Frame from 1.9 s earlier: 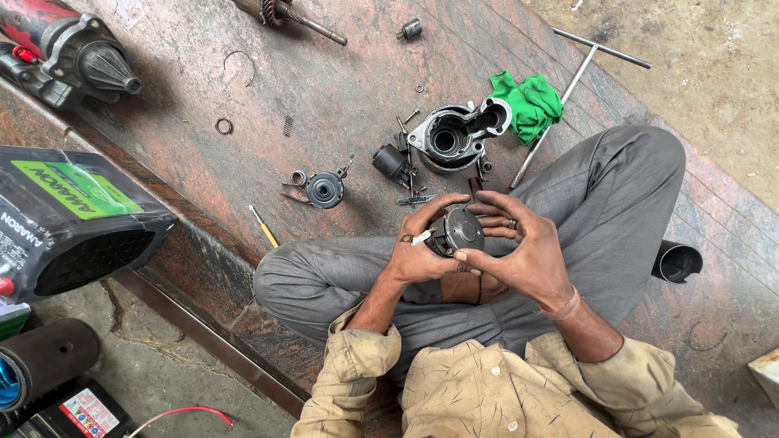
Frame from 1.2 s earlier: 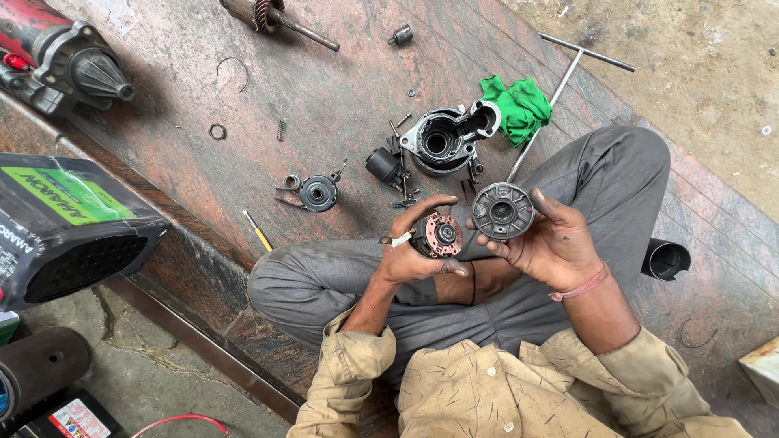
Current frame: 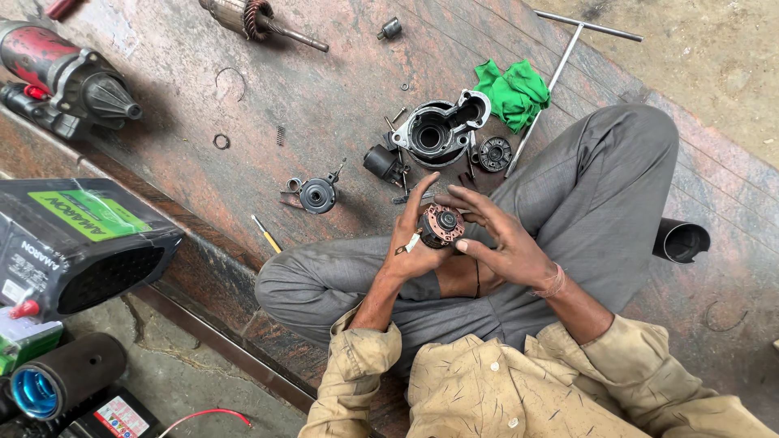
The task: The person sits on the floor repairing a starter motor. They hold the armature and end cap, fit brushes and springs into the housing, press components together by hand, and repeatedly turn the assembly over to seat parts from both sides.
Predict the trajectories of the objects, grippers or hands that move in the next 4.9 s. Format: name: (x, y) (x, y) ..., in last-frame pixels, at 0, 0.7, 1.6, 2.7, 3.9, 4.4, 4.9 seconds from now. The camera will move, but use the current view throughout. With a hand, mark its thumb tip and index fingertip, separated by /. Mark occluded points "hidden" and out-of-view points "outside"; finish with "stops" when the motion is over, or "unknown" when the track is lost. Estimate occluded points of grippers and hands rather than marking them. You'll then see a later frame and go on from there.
armature with copper brush holder: (442, 224) (441, 220) (456, 221) (467, 224) (474, 231) stops
left hand: (459, 242)/(435, 172) (445, 226)/(430, 203) (466, 230)/(449, 206) (463, 230)/(457, 205) (466, 239)/(462, 212) (462, 237)/(462, 207) (456, 234)/(460, 208)
right hand: (457, 248)/(450, 187) (455, 234)/(456, 189) (463, 241)/(470, 206) (496, 258)/(479, 200) (488, 260)/(483, 207) (493, 241)/(482, 193) (487, 210)/(473, 226)

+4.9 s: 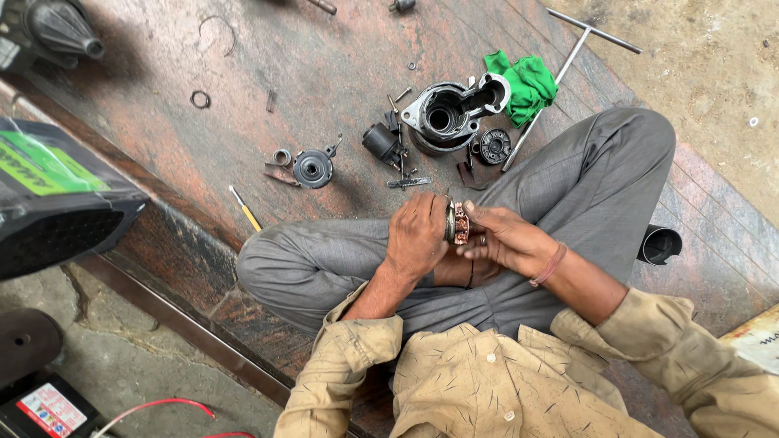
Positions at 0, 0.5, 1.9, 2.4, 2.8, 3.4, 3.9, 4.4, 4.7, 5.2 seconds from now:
armature with copper brush holder: (455, 224) (452, 222) (446, 224) (450, 229) (452, 233) (454, 238) (454, 246) (448, 248) (444, 246) (451, 249)
left hand: (436, 228)/(442, 202) (458, 235)/(445, 204) (454, 231)/(448, 204) (456, 238)/(448, 212) (461, 243)/(453, 220) (462, 255)/(455, 223) (470, 260)/(458, 224) (463, 274)/(458, 234) (464, 269)/(458, 231) (468, 270)/(463, 235)
right hand: (466, 206)/(451, 221) (462, 245)/(463, 198) (447, 245)/(463, 203) (471, 256)/(456, 217) (466, 234)/(477, 215) (455, 263)/(467, 215) (478, 280)/(464, 217) (456, 287)/(457, 220) (438, 284)/(471, 227) (465, 285)/(460, 214)

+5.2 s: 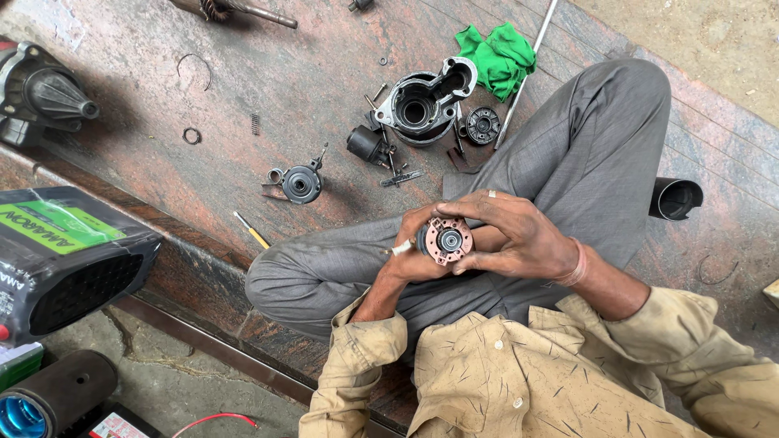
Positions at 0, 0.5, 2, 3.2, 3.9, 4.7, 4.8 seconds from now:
armature with copper brush holder: (446, 238) (437, 236) (438, 226) (432, 221) (433, 223) (439, 219) (441, 218)
left hand: (469, 256)/(458, 222) (463, 251)/(454, 223) (458, 237)/(437, 213) (449, 236)/(441, 202) (458, 226)/(436, 201) (451, 226)/(433, 199) (451, 227)/(432, 201)
right hand: (461, 274)/(443, 205) (451, 282)/(442, 185) (416, 266)/(433, 194) (432, 241)/(428, 188) (444, 250)/(420, 195) (460, 242)/(434, 198) (451, 242)/(443, 190)

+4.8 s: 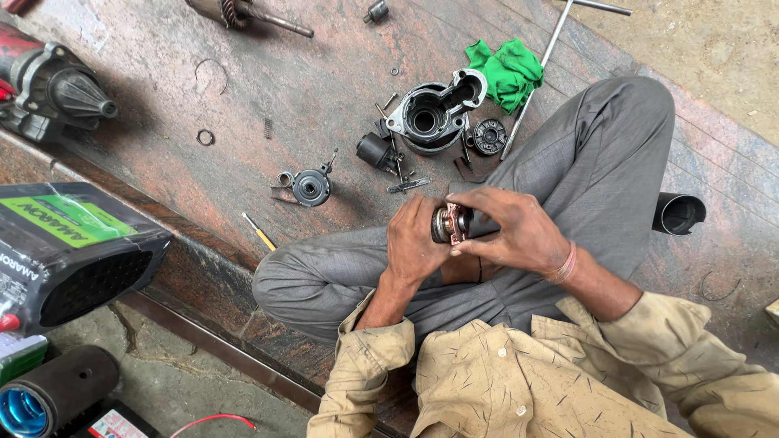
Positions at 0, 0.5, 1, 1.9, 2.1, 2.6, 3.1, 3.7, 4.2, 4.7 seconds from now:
armature with copper brush holder: (449, 224) (453, 228) (453, 227) (458, 229) (460, 229) (463, 231) (467, 230) (472, 234) (473, 239) (475, 244)
left hand: (459, 234)/(440, 207) (447, 232)/(440, 205) (453, 230)/(443, 204) (472, 244)/(447, 215) (478, 244)/(450, 215) (484, 250)/(449, 227) (463, 242)/(450, 222) (454, 248)/(456, 218) (456, 229)/(457, 209) (473, 233)/(454, 211)
right hand: (459, 248)/(452, 196) (473, 260)/(455, 201) (474, 257)/(451, 211) (474, 257)/(453, 205) (477, 254)/(456, 201) (477, 255)/(463, 199) (478, 246)/(472, 211) (490, 271)/(477, 206) (482, 271)/(474, 214) (485, 225)/(479, 247)

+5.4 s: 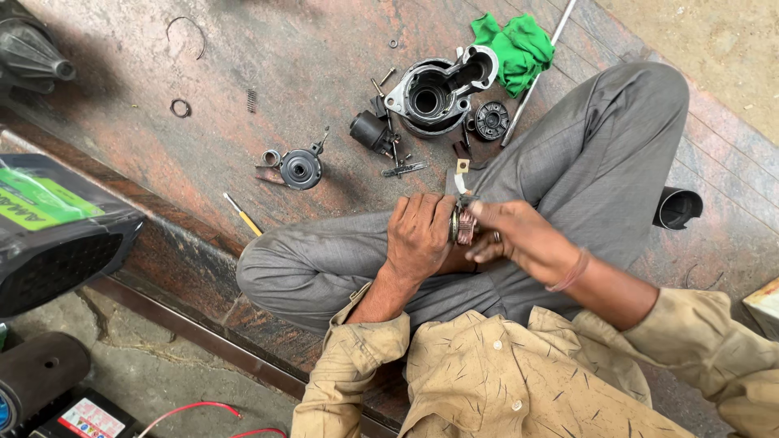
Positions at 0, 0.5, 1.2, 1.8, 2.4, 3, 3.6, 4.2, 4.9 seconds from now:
armature with copper brush holder: (463, 224) (457, 218) (458, 215) (455, 212) (450, 211) (452, 209) (454, 206) stops
left hand: (444, 211)/(449, 193) (451, 223)/(448, 197) (446, 221)/(451, 197) (447, 219)/(445, 194) (457, 219)/(445, 193) (459, 212)/(445, 196) (467, 218)/(442, 191) (451, 216)/(446, 190) (460, 219)/(448, 192)
right hand: (467, 224)/(461, 207) (462, 238)/(461, 194) (468, 230)/(468, 188) (467, 239)/(466, 188) (472, 250)/(460, 203) (479, 248)/(468, 194) (491, 199)/(487, 191) (469, 191)/(466, 223) (470, 203)/(469, 214)

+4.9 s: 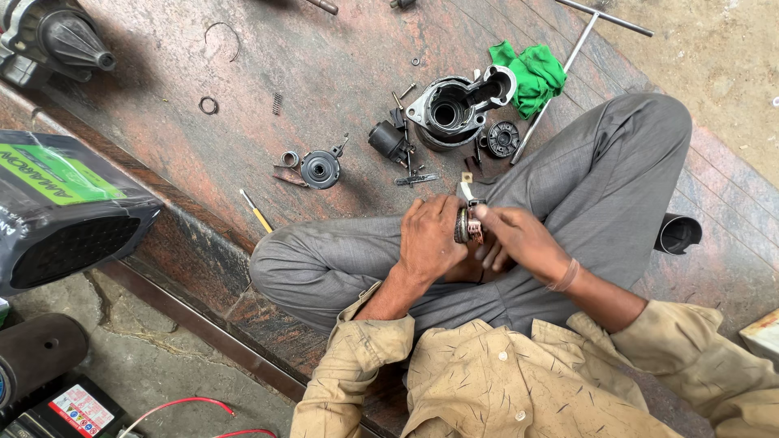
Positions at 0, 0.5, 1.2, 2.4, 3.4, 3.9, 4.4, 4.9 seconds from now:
armature with copper brush holder: (467, 223) (465, 225) (462, 227) (456, 210) (462, 219) (465, 221) (465, 219) (462, 230)
left hand: (468, 232)/(459, 205) (477, 238)/(458, 210) (483, 248)/(465, 211) (479, 233)/(472, 208) (484, 237)/(475, 204) (478, 243)/(474, 201) (480, 242)/(477, 204) (478, 248)/(482, 210)
right hand: (478, 217)/(476, 229) (477, 247)/(476, 201) (469, 252)/(472, 193) (460, 256)/(470, 152) (485, 254)/(485, 164) (471, 258)/(481, 162) (470, 257)/(479, 158) (490, 262)/(470, 174)

